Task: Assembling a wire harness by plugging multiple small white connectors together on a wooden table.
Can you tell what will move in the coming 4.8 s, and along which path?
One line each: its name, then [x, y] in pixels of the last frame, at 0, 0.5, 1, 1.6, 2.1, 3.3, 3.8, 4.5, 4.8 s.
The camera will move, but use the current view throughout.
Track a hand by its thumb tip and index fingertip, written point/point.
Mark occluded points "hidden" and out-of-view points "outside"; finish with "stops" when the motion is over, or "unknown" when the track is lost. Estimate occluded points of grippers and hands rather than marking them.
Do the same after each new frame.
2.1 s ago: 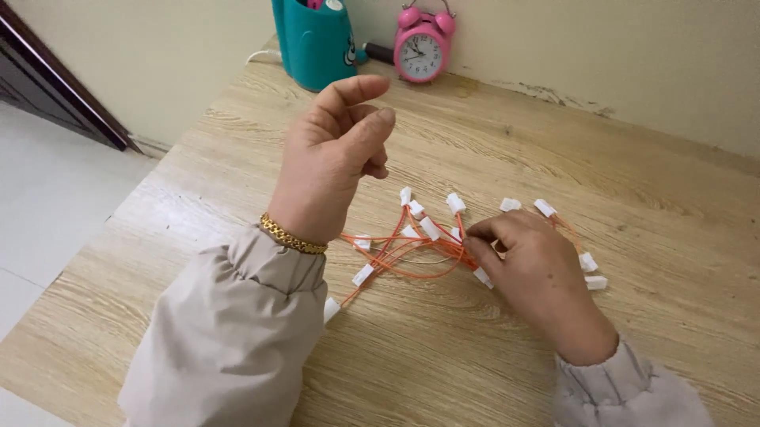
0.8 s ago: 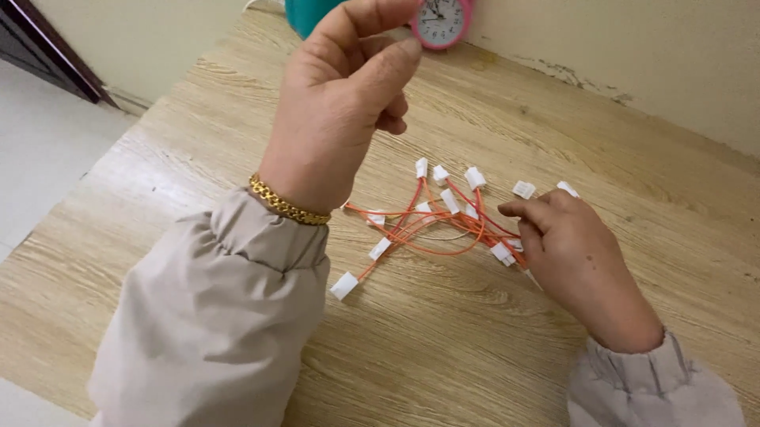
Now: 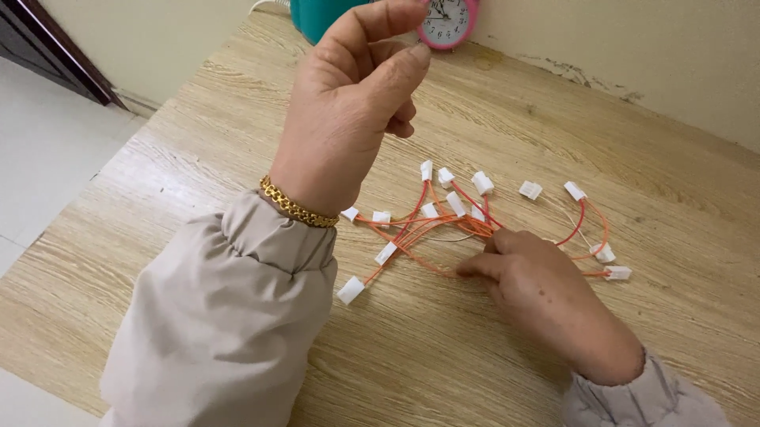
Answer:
orange wire harness with white connectors: [470, 225] [480, 231] [480, 231] [488, 238] [488, 237] [506, 248] [472, 234] [480, 235] [481, 235]
small white plastic connector: [430, 211] [430, 211] [431, 217] [469, 180] [494, 300] [520, 228] [489, 134] [502, 167] [507, 180]
left hand: [420, 52]/[427, 20] [420, 184]/[439, 192] [431, 223]/[448, 217] [468, 185]/[468, 175] [486, 303]/[488, 287] [522, 241]/[535, 220] [480, 143]/[500, 134] [495, 181]/[502, 166] [503, 189]/[512, 182]
right hand: [481, 277]/[457, 269] [544, 243]/[518, 227] [573, 230]/[546, 214] [546, 241]/[548, 253] [538, 247]/[530, 250] [547, 196]/[540, 184] [534, 208]/[522, 203] [529, 217]/[513, 209] [528, 218]/[516, 209]

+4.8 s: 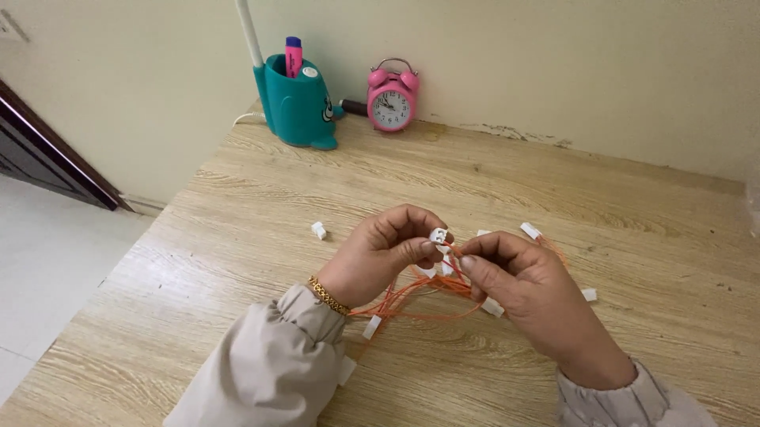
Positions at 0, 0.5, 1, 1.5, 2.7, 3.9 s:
small white plastic connector: [438, 236] [428, 210] [427, 217] [429, 224] [452, 236] [455, 234]
left hand: [437, 243]/[443, 237] [420, 218]/[434, 181] [421, 213]/[426, 205] [421, 224]/[424, 209] [445, 233]/[441, 223] [447, 232]/[449, 218]
right hand: [465, 264]/[455, 257] [464, 263]/[453, 260] [464, 265]/[457, 260] [470, 260]/[463, 252] [471, 254]/[473, 253] [472, 249]/[469, 252]

